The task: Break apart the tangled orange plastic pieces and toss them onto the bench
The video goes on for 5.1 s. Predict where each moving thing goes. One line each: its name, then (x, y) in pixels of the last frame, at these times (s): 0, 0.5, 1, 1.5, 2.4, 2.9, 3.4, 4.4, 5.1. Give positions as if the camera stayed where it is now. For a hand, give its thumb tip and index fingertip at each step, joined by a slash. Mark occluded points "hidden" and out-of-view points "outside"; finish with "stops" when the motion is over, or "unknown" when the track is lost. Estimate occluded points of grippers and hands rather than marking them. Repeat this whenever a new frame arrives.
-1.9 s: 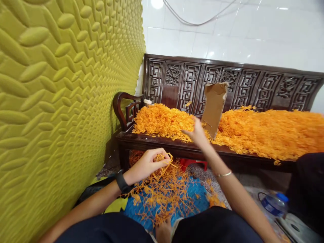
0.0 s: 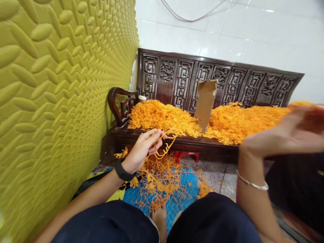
orange plastic stem, nearly bare: (165, 144) (152, 140) (187, 141) hidden hidden hidden hidden hidden hidden
long branching orange plastic sprig: hidden hidden hidden (126, 123) (149, 141) (154, 143) (145, 157) (148, 165) (163, 172)
left hand: (163, 130)/(166, 139) (145, 120)/(155, 128) (144, 121)/(168, 145) (150, 127)/(154, 130) (154, 133)/(154, 145) (157, 135)/(154, 147) (161, 142)/(157, 151) (169, 147)/(164, 160) (187, 150)/(182, 165)
right hand: (279, 105)/(284, 100) (152, 163)/(147, 158) (176, 132)/(172, 127) (165, 155)/(154, 159) (184, 139)/(184, 130) (191, 137)/(189, 132) (194, 135)/(189, 132) (205, 129)/(211, 127) (233, 121)/(251, 125)

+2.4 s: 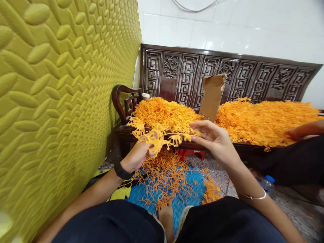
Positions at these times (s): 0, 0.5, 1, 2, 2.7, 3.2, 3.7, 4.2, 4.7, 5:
long branching orange plastic sprig: (156, 139) (161, 141) (152, 156) (156, 164) (172, 173) (178, 178) (165, 172) (167, 173) (156, 177) (155, 179)
left hand: (161, 131)/(161, 143) (164, 133)/(161, 146) (168, 140)/(164, 150) (178, 146)/(172, 159) (198, 149)/(193, 165) (204, 150)/(198, 167) (190, 151)/(184, 164) (191, 155)/(185, 168) (181, 161)/(175, 173) (180, 163)/(174, 176)
right hand: (193, 137)/(193, 128) (202, 135)/(199, 129) (205, 132)/(199, 130) (216, 126)/(224, 124) (250, 116)/(272, 121) (253, 118)/(272, 123) (218, 132)/(223, 136) (223, 138)/(221, 139) (216, 152)/(206, 147) (215, 155)/(205, 151)

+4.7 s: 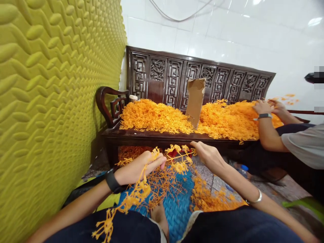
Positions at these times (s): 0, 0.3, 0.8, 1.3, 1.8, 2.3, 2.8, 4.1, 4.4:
long branching orange plastic sprig: (144, 178) (142, 180) (139, 182) (131, 173) (125, 164) (127, 169) (136, 180) (110, 162) (113, 163)
left hand: (166, 159)/(161, 172) (165, 161)/(160, 174) (160, 160)/(155, 173) (156, 149)/(151, 162) (150, 140)/(146, 153) (154, 146)/(149, 159) (164, 161)/(158, 175) (149, 147)/(141, 162) (152, 147)/(145, 161)
right hand: (198, 148)/(190, 145) (197, 151)/(189, 148) (194, 152)/(186, 150) (177, 148)/(172, 143) (175, 137)/(169, 160) (178, 136)/(185, 153) (191, 138)/(200, 153) (170, 163)/(172, 163) (174, 123)/(172, 117)

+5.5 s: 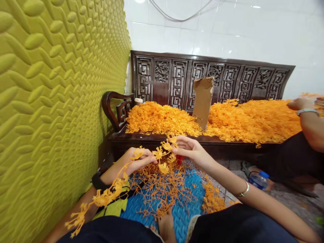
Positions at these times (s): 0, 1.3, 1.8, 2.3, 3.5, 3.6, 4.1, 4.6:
long branching orange plastic sprig: (127, 174) (112, 173) (127, 198) (152, 196) (105, 178) (104, 179) (134, 192) (155, 188)
left hand: (155, 158)/(155, 165) (146, 140)/(137, 148) (169, 153)/(155, 161) (187, 155)/(174, 163) (141, 138)/(129, 146) (143, 140)/(130, 147) (182, 160)/(165, 163) (194, 163)/(175, 171)
right hand: (173, 150)/(171, 143) (159, 153)/(157, 154) (179, 174)/(184, 175) (199, 183)/(204, 182) (152, 159)/(146, 152) (150, 163)/(153, 162) (193, 208)/(204, 205) (207, 225)/(214, 226)

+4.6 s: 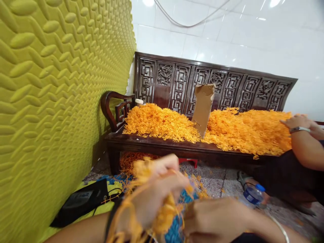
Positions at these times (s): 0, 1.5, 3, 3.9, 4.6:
long branching orange plastic sprig: (142, 199) (91, 235) (135, 198) (77, 189) (73, 192)
left hand: (182, 179)/(161, 186) (142, 213)/(126, 215) (152, 184)/(142, 192) (115, 136)/(110, 161) (117, 140)/(111, 162)
right hand: (194, 242)/outside outside (158, 158)/(157, 164) (169, 142)/(165, 142) (154, 217)/(148, 208)

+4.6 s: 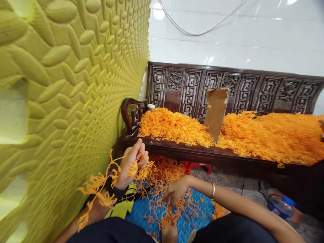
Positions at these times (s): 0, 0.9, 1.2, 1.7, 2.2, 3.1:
long branching orange plastic sprig: (111, 181) (118, 191) (125, 193) (115, 187) (113, 183) (117, 188)
small orange plastic piece: hidden hidden (173, 163) (248, 125) hidden hidden
right hand: (171, 217)/(164, 208) (155, 189)/(154, 189) (175, 166)/(178, 167) (232, 129)/(236, 131) (177, 167)/(170, 154) (154, 177)/(164, 184)

